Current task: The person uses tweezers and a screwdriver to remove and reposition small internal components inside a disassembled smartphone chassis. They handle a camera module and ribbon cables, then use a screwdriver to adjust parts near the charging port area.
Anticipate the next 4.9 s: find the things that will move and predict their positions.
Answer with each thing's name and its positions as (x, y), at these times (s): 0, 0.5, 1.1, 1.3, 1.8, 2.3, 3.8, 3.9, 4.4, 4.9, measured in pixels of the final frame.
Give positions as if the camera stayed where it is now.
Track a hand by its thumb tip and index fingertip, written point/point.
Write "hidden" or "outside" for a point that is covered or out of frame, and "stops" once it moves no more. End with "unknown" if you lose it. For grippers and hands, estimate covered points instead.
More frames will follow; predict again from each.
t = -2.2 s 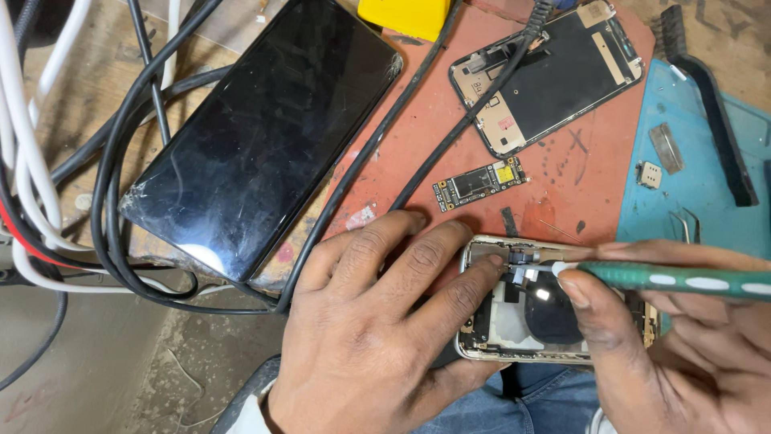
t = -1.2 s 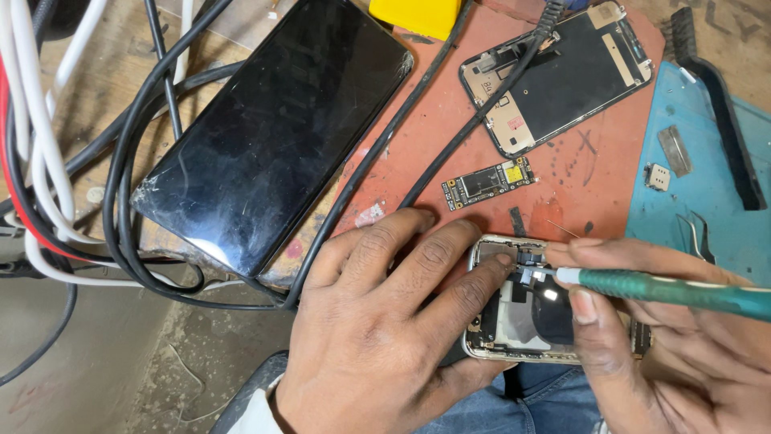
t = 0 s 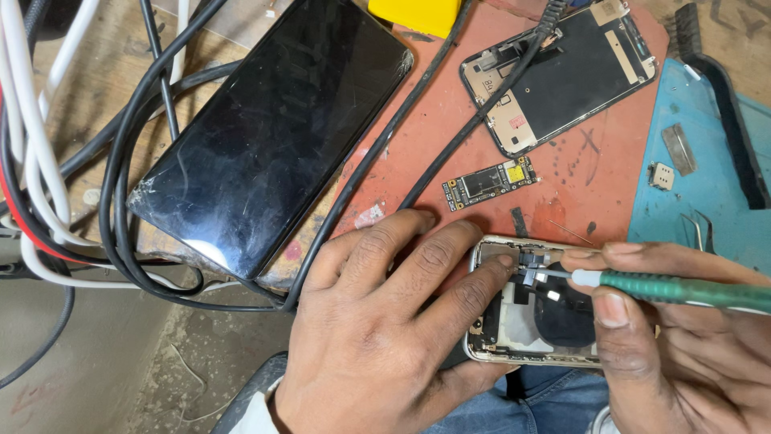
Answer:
green and white precision screwdriver: (669, 289) (681, 270) (685, 249) (689, 255) (670, 248) (665, 259) (668, 281) (667, 280) (670, 291) (671, 257)
right hand: (617, 287)/(638, 251) (667, 258)/(677, 252) (671, 240)/(675, 253) (677, 251)/(694, 249) (623, 244)/(643, 239) (606, 263)/(612, 250) (616, 287)/(645, 249) (616, 286)/(642, 244) (595, 292)/(667, 248) (625, 262)/(631, 241)

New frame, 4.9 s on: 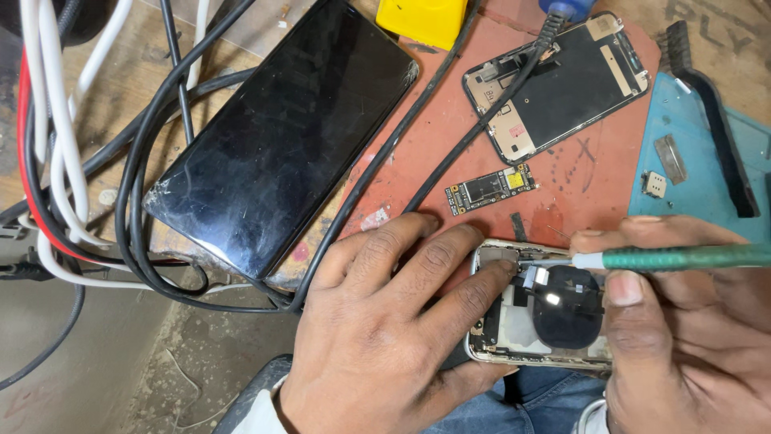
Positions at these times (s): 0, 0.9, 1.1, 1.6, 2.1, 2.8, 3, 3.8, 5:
green and white precision screwdriver: (663, 259) (722, 197) (731, 194) (754, 246) (679, 302) (668, 283) (669, 275) (661, 287) (675, 281)
right hand: (620, 264)/(625, 244) (666, 213)/(694, 180) (696, 193)/(719, 170) (741, 264)/(750, 235) (621, 304)/(629, 274) (614, 279)/(638, 239) (624, 283)/(628, 243) (603, 294)/(648, 246) (659, 273)/(665, 260)

